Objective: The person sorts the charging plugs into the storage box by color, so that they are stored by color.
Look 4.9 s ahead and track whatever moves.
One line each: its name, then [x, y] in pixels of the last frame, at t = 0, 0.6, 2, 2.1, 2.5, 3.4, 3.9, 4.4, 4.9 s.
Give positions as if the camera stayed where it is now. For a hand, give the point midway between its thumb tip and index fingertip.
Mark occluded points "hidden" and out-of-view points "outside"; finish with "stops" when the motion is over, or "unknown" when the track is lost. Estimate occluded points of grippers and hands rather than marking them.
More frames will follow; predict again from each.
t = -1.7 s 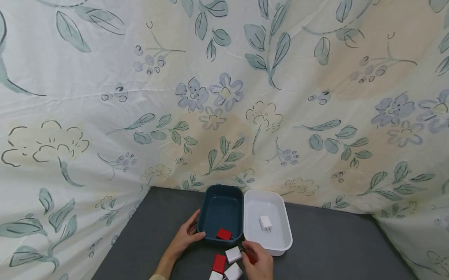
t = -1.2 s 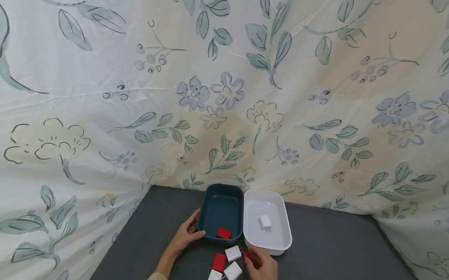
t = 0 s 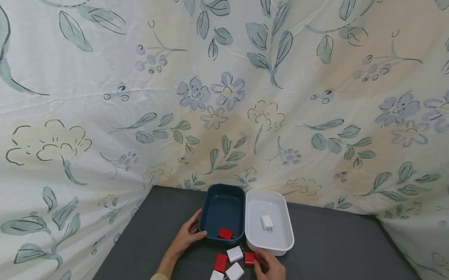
red charging plug: [250, 258] [250, 258] [250, 261] [250, 260] [250, 260] [249, 258] [245, 255] [244, 250] [241, 244]
right hand: [257, 258] [259, 258] [254, 263] [254, 263] [254, 264] [254, 259] [250, 257] [250, 252] [245, 244]

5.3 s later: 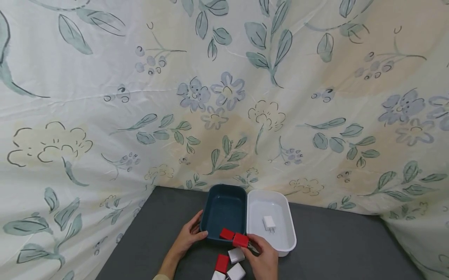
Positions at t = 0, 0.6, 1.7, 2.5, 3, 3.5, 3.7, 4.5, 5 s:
red charging plug: [241, 240] [238, 236] [234, 225] [231, 222] [232, 220] [230, 216] [229, 215] [231, 226] [231, 226]
right hand: [245, 241] [243, 237] [238, 227] [235, 223] [236, 219] stops

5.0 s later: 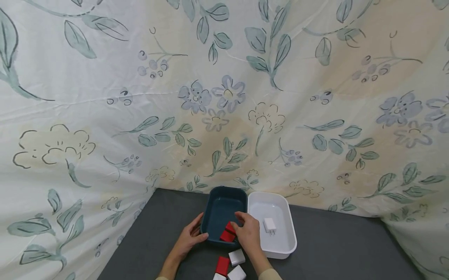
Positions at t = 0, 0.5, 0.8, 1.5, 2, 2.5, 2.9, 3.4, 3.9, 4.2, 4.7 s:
right hand: [234, 219] [235, 220] [233, 222] [236, 229] [238, 235] [240, 242] [240, 248] [240, 258] [237, 265] [235, 267] [235, 271]

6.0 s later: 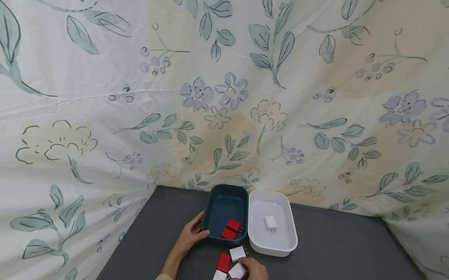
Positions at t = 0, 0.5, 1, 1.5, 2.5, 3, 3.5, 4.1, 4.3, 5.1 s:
white charging plug: [237, 271] [238, 270] [240, 263] [243, 252] [254, 237] [258, 235] [262, 230] [262, 227] [262, 225] [261, 220]
right hand: [237, 270] [237, 270] [239, 264] [243, 251] [255, 237] [260, 235] [263, 230] [264, 226] [264, 225] [262, 219]

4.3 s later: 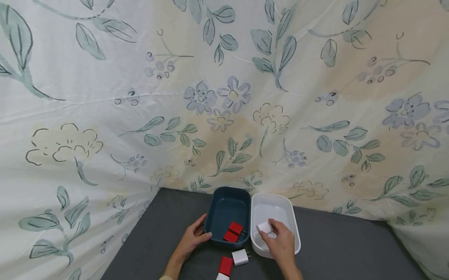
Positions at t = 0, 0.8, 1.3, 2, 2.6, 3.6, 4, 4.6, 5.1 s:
right hand: [266, 227] [265, 222] [266, 219] [269, 218] [267, 219] [268, 230] [267, 235] [268, 247] [271, 255]

